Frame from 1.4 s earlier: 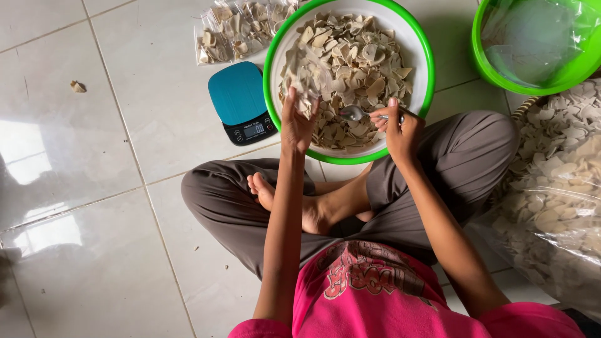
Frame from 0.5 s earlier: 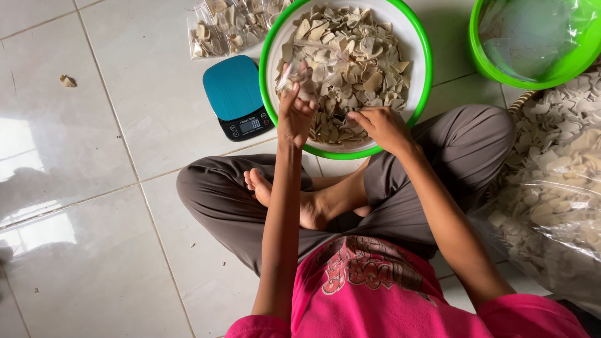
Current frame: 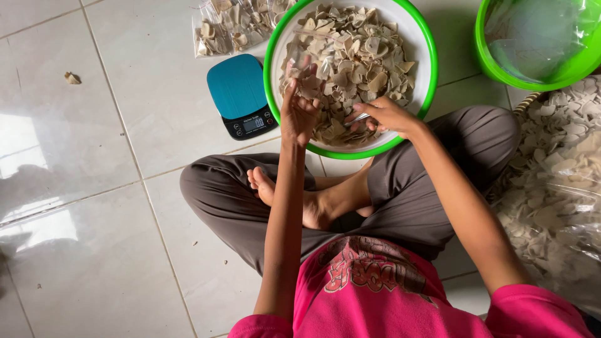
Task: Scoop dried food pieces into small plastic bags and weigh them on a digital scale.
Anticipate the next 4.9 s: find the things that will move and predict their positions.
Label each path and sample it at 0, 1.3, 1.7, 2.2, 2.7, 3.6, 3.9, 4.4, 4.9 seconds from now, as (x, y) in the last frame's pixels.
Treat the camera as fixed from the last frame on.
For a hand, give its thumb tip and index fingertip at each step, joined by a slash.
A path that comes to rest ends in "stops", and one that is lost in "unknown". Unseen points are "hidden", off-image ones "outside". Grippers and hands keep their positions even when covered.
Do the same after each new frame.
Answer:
metal spoon: (360, 117) (356, 50) (375, 52) (377, 78) (385, 67) (370, 71) (389, 96) (373, 127) (371, 124)
small clear plastic bag of dried pieces: (308, 68) (316, 71) (320, 80) (324, 90) (332, 89) (326, 85) (319, 83) (323, 81) (307, 75)
left hand: (293, 72)/(297, 81) (315, 89)/(310, 74) (319, 89)/(314, 85) (321, 88)/(319, 90) (318, 88)/(321, 88) (311, 82)/(318, 89) (308, 81)/(318, 80) (312, 84)/(314, 81) (304, 87)/(301, 79)
right hand: (353, 105)/(350, 120) (366, 23)/(352, 47) outside/(382, 45) (413, 29)/(381, 65) (428, 30)/(385, 62) (419, 65)/(378, 79) (440, 92)/(397, 97) (391, 116)/(371, 129) (388, 113)/(368, 127)

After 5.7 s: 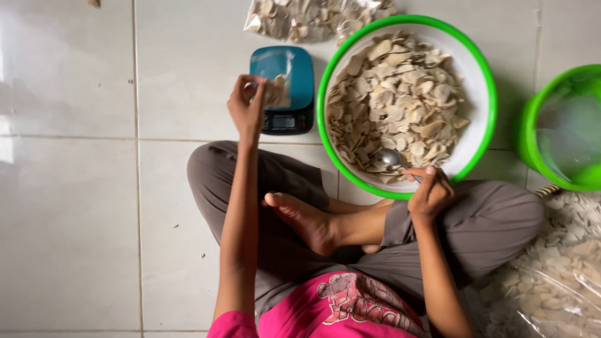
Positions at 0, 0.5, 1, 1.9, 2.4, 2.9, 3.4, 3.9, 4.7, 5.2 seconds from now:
metal spoon: (404, 168) (397, 161) (398, 162) (377, 131) (369, 129) (373, 125) (368, 125) (384, 129) (409, 134) (460, 123)
small clear plastic bag of dried pieces: (271, 83) (288, 81) (290, 85) (290, 85) (286, 86) (272, 88) (293, 97) (338, 97) (342, 105) (374, 111)
left hand: (267, 79)/(263, 80) (280, 80)/(272, 75) (258, 72)/(255, 65) (300, 89)/(265, 68) (301, 104)/(273, 92) (292, 102)/(265, 89) (324, 116)/(280, 105) (365, 107)/(327, 68) (366, 125)/(330, 62) (393, 142)/(369, 79)
right hand: (432, 166)/(402, 172) (427, 163)/(401, 166) (426, 163)/(402, 165) (410, 130)/(381, 136) (396, 123)/(370, 130) (384, 122)/(365, 134) (389, 121)/(366, 131) (345, 138)/(341, 142) (450, 120)/(406, 125) (510, 108)/(447, 114)

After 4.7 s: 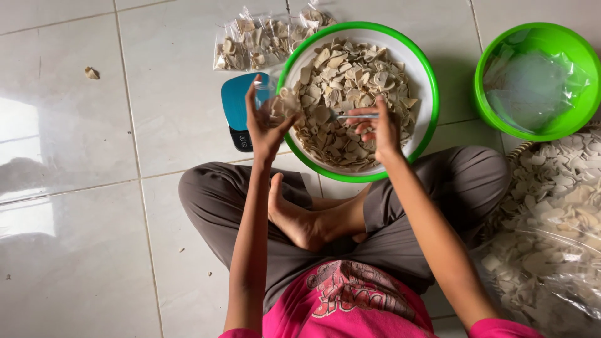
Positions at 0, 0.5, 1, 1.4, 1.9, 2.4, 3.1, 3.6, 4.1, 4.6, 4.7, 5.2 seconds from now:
metal spoon: (353, 116) (364, 89) (359, 97) (364, 88) (355, 125) (342, 131) (326, 133) (349, 131) (343, 137) (356, 99) (353, 80) (343, 87)
small clear plastic bag of dried pieces: (279, 101) (312, 102) (323, 112) (324, 116) (303, 96) (307, 99) (306, 97) (306, 99) (303, 98) (300, 98) (303, 97) (295, 97)
left hand: (301, 113)/(253, 68) (332, 123)/(297, 76) (344, 126)/(331, 105) (345, 141)/(329, 97) (327, 111)/(304, 77) (324, 113)/(306, 79) (321, 114)/(298, 81) (326, 111)/(294, 75) (324, 112)/(291, 76) (317, 111)/(282, 77) (319, 113)/(283, 76) (319, 106)/(281, 67)
right hand: (381, 95)/(350, 110) (391, 65)/(357, 86) (388, 68)/(358, 94) (403, 63)/(369, 86) (384, 102)/(360, 123) (364, 112)/(344, 132) (328, 129)/(334, 149) (366, 109)/(346, 129) (351, 116)/(338, 133) (386, 64)/(359, 91) (385, 51)/(354, 74) (382, 76)/(347, 86)

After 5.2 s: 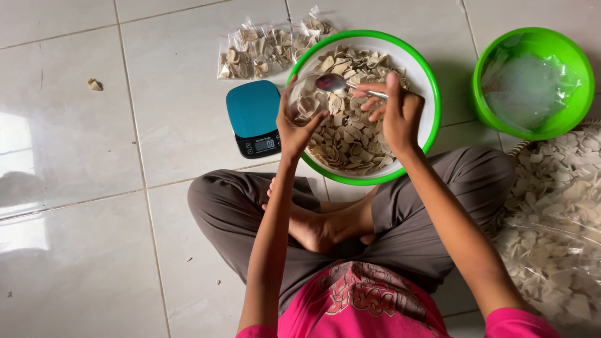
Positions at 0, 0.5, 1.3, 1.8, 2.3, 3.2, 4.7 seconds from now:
metal spoon: (355, 88) (373, 132) (362, 150) (358, 146) (359, 147) (337, 112) (380, 104)
small clear plastic bag of dried pieces: (306, 100) (290, 95) (253, 101) (251, 99) (251, 99) (239, 108) (328, 125)
left hand: (329, 108)/(292, 71) (309, 105)/(294, 79) (256, 110)/(245, 96) (239, 95)/(222, 89) (234, 99)/(230, 96) (223, 118)/(226, 117) (348, 139)/(313, 113)
right hand: (395, 77)/(358, 87) (408, 123)/(376, 131) (381, 140)/(362, 149) (379, 135)/(361, 146) (380, 136)/(362, 146) (349, 108)/(340, 115) (422, 90)/(385, 98)

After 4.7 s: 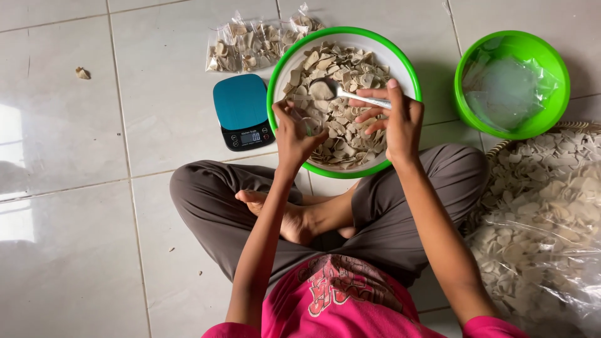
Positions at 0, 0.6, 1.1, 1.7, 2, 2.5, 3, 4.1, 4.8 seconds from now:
metal spoon: (354, 97) (351, 126) (330, 147) (328, 147) (327, 148) (331, 143) (323, 110) (286, 75) (225, 63)
small clear plastic bag of dried pieces: (306, 118) (243, 99) (229, 95) (233, 100) (233, 100) (233, 100) (233, 100) (228, 98) (223, 96)
left hand: (326, 133)/(292, 106) (269, 99)/(226, 91) (247, 108)/(221, 97) (214, 103)/(190, 105) (221, 100)/(206, 95) (223, 99)/(208, 95) (222, 112)/(211, 101) (226, 120)/(215, 105) (226, 118)/(218, 106)
right hand: (393, 83)/(360, 92) (382, 126)/(355, 126) (343, 146)/(329, 148) (341, 144)/(327, 149) (341, 146)/(330, 149) (349, 137)/(335, 145) (337, 103)/(325, 113) (306, 48)/(294, 69) (213, 41)/(229, 59)

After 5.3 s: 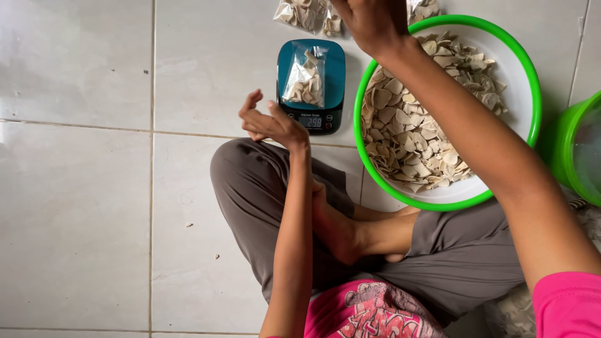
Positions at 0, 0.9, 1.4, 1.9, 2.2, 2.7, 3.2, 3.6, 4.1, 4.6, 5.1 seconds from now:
metal spoon: (346, 33) (369, 32) (462, 12) outside outside outside outside outside outside (560, 247) (484, 229)
small clear plastic bag of dried pieces: (305, 77) (302, 79) (386, 35) outside outside stops
small empty clear plastic bag: hidden hidden hidden hidden hidden hidden hidden (596, 156) outside (553, 145) (474, 194)
left hand: (266, 104)/(259, 95) (258, 109)/(257, 98) (256, 104)/(252, 94) (255, 105)/(253, 95) (258, 106)/(254, 96) (262, 110)/(259, 99) (267, 110)/(268, 102) (285, 115)/(291, 110) (539, 183)/(531, 168) (535, 163)/(528, 153) (487, 220)/(499, 208)

